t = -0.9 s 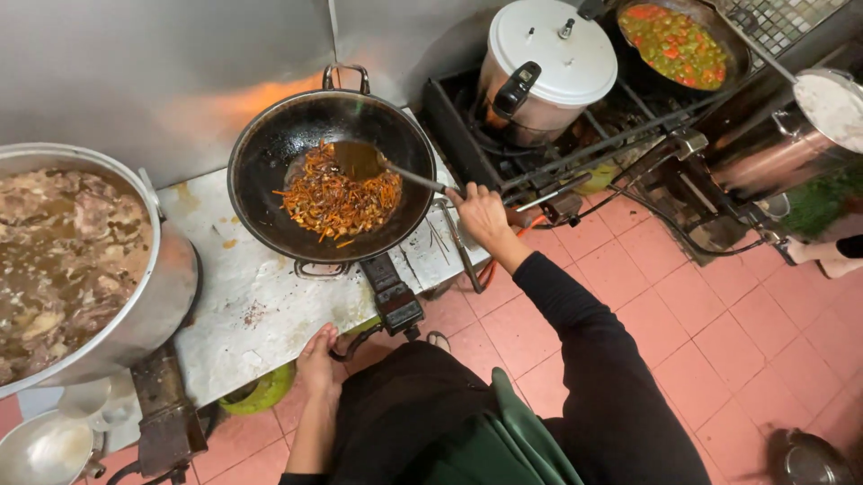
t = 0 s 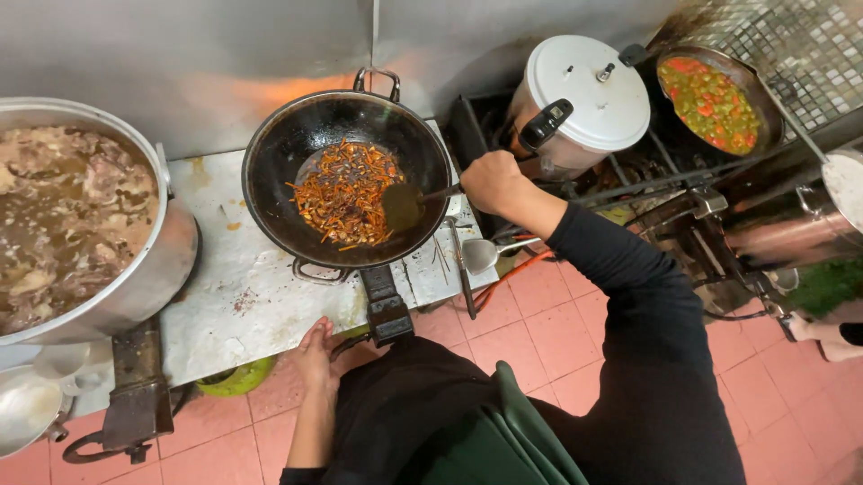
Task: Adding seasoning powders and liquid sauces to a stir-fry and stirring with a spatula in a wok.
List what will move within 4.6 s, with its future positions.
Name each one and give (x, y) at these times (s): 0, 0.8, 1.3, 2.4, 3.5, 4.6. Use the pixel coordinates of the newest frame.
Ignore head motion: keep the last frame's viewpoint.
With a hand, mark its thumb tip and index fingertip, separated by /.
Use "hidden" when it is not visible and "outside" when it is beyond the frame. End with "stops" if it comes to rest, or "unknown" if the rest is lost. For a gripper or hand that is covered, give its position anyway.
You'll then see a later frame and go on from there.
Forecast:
long-handled metal spatula: (438, 194) (408, 133) (360, 207) (386, 207) (423, 210) (419, 174)
left hand: (321, 327)/(322, 316) (322, 331)/(326, 321) (318, 341)/(323, 333) (312, 335)/(316, 326) (312, 341)/(313, 333) (309, 346)/(315, 339)
right hand: (478, 178)/(483, 188) (432, 127)/(438, 123) (424, 203)/(431, 200) (427, 225)/(420, 208) (469, 226)/(466, 217) (465, 199)/(462, 185)

